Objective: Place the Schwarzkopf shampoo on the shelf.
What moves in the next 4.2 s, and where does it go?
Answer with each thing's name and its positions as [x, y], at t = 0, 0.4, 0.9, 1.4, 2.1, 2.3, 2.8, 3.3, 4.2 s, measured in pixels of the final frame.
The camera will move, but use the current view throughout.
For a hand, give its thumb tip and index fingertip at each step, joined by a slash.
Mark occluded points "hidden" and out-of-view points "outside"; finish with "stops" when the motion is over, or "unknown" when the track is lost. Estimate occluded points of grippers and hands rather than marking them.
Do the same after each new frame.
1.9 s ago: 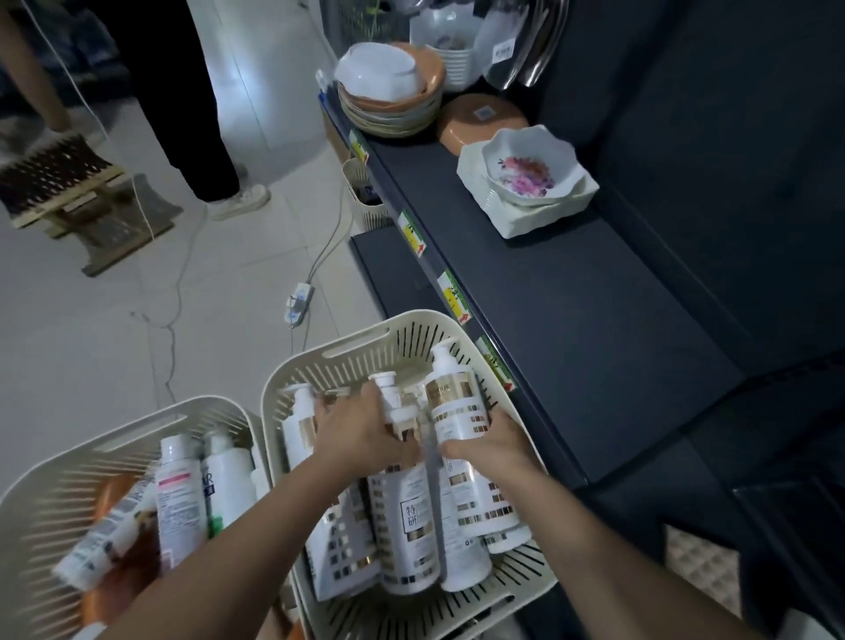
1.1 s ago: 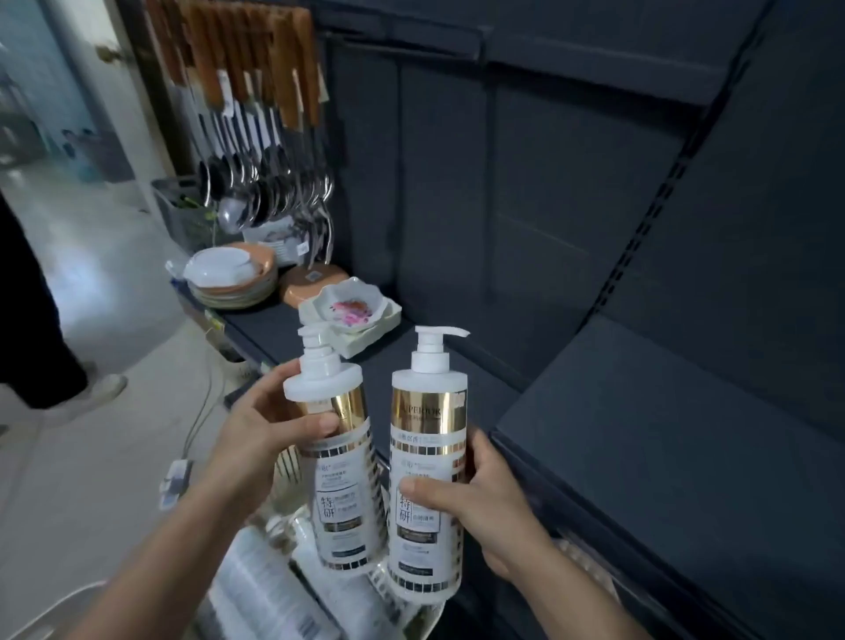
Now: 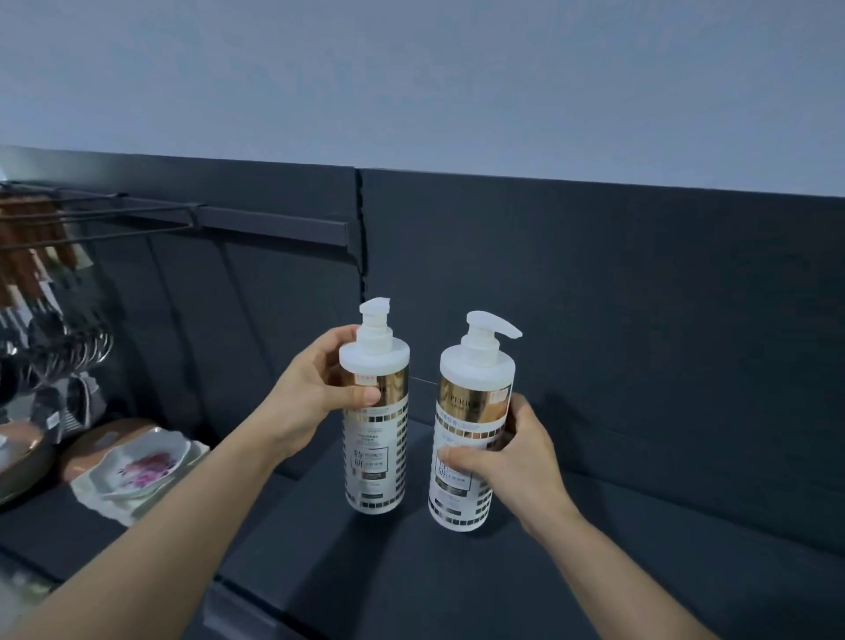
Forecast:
white and gold pump shampoo bottle: [375, 420] [379, 361] [376, 343] [388, 348] [390, 377] stops
white and gold pump shampoo bottle: [469, 433] [464, 401] [456, 392] stops
left hand: [379, 403]/[377, 339] [391, 373]/[398, 322] [392, 366]/[389, 308] [405, 396]/[399, 354] [334, 440]/[322, 400] [247, 540]/[228, 482] outside outside outside
right hand: [442, 461]/[476, 408] [442, 427]/[468, 385] [435, 416]/[455, 373] [433, 407]/[465, 384] [399, 457]/[415, 435] [321, 543]/[329, 488] outside outside outside

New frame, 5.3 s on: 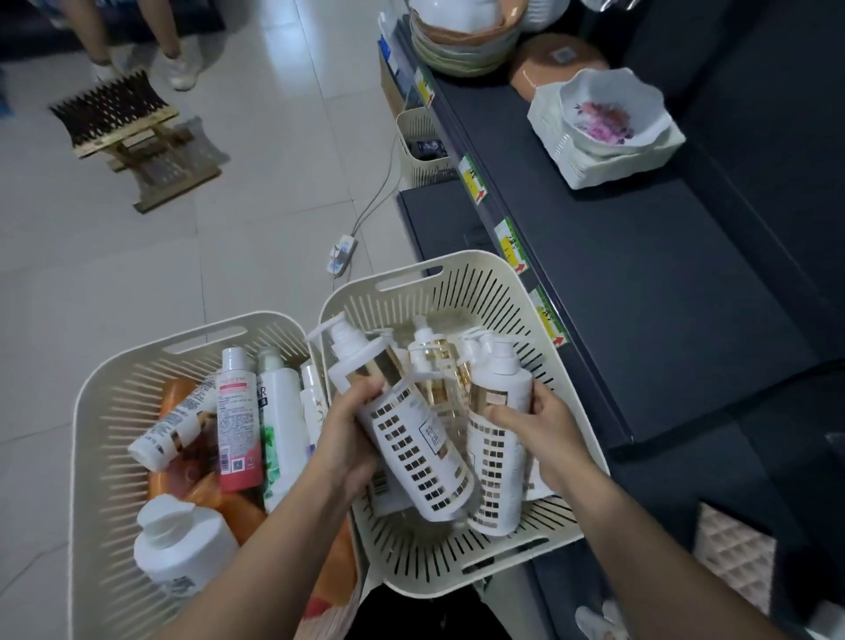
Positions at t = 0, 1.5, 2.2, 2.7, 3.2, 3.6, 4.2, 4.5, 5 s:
white and gold pump shampoo bottle: [407, 429] outside hidden outside outside outside outside outside outside
white and gold pump shampoo bottle: [498, 442] hidden hidden hidden hidden hidden hidden outside outside

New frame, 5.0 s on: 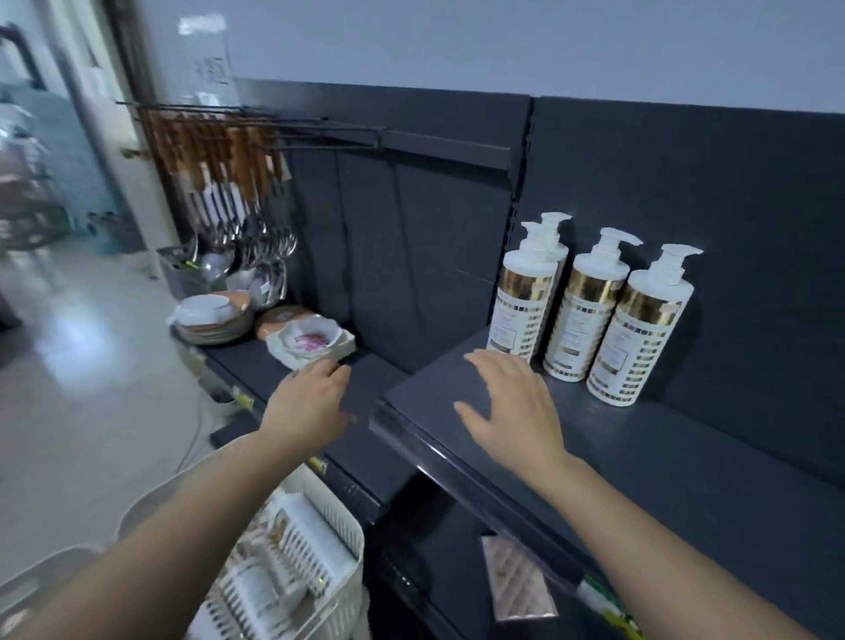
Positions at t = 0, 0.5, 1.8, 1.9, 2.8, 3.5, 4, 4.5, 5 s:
white and gold pump shampoo bottle: hidden [231, 619] [261, 614] [261, 616] [261, 593] [212, 491] [246, 419] [510, 386] [580, 370]
white and gold pump shampoo bottle: [312, 538] [312, 538] [318, 552] [318, 558] [304, 568] [291, 494] [381, 457] [631, 418] [663, 403]
left hand: [360, 413]/[348, 370] [204, 560]/[193, 518] [260, 557]/[208, 540] [259, 560]/[207, 539] [269, 562]/[250, 522] [209, 474]/[215, 421] [217, 397]/[258, 312] [521, 355]/[534, 277] [593, 350]/[606, 290]
right hand: [456, 401]/[467, 351] [287, 515]/[293, 463] [275, 540]/[280, 485] [273, 546]/[280, 487] [280, 566]/[296, 523] [259, 489]/[298, 435] [344, 462]/[394, 384] [631, 418]/[674, 350] [667, 407]/[696, 341]

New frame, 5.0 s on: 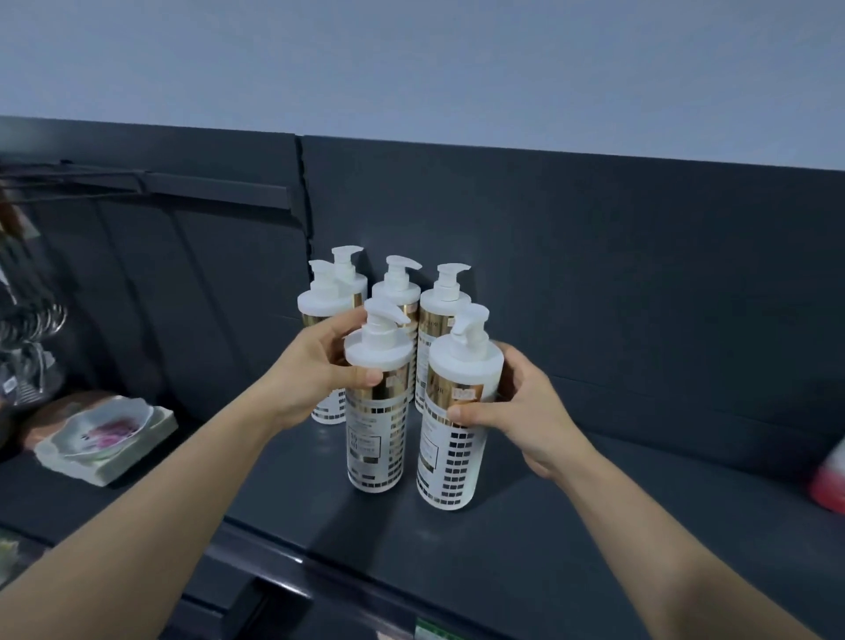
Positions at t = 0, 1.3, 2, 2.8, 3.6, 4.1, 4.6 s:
white and gold pump shampoo bottle: [378, 405] [388, 365] stops
white and gold pump shampoo bottle: [457, 416] [436, 373] [441, 359] stops
left hand: [379, 385]/[386, 321] [405, 348]/[388, 305] [361, 376]/[363, 313] outside outside outside outside
right hand: [451, 422]/[465, 354] [419, 371]/[449, 322] [418, 365]/[476, 314] outside outside outside outside

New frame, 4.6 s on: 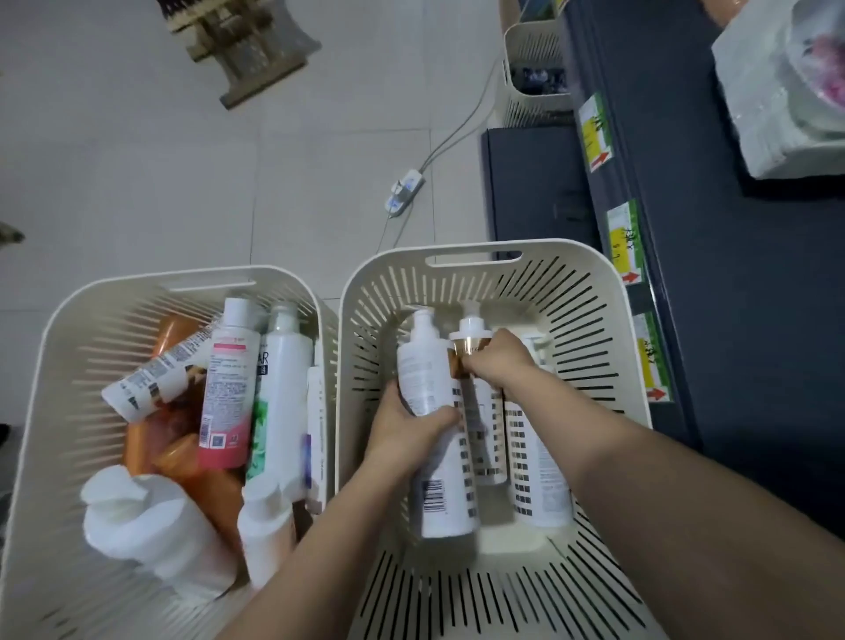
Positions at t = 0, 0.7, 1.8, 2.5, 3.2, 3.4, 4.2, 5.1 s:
white and gold pump shampoo bottle: [481, 400] [494, 382] hidden hidden hidden hidden hidden hidden
left hand: [457, 414]/[436, 381] [441, 394]/[454, 396] unknown
right hand: [460, 360]/[479, 354] [454, 387]/[499, 343] unknown

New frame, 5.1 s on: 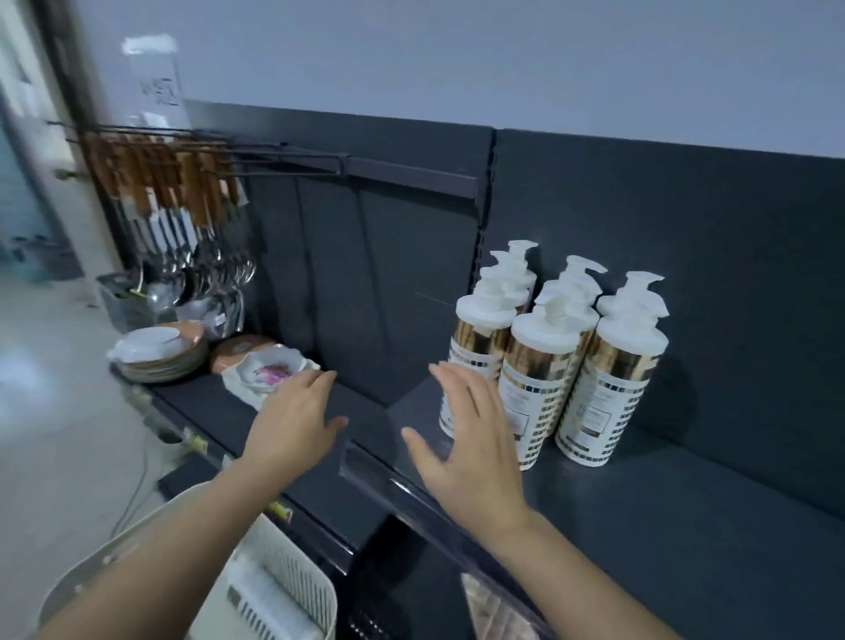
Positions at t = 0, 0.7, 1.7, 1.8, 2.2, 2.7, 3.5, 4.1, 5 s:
white and gold pump shampoo bottle: hidden outside outside outside outside [159, 622] [187, 595] [518, 570] [617, 440]
white and gold pump shampoo bottle: [271, 604] [271, 604] [257, 607] [257, 610] [252, 633] [224, 582] [289, 574] [623, 594] [697, 462]
left hand: [351, 413]/[334, 367] [152, 628]/[131, 601] outside outside outside [145, 577]/[188, 588] [203, 536]/[256, 517] [548, 552]/[535, 477] [631, 457]/[613, 380]
right hand: [408, 422]/[432, 365] [213, 590]/[224, 538] [237, 639]/[260, 592] [236, 632]/[261, 581] outside/[255, 619] [191, 576]/[209, 579] [243, 567]/[281, 515] [584, 593]/[630, 486] [672, 460]/[713, 423]

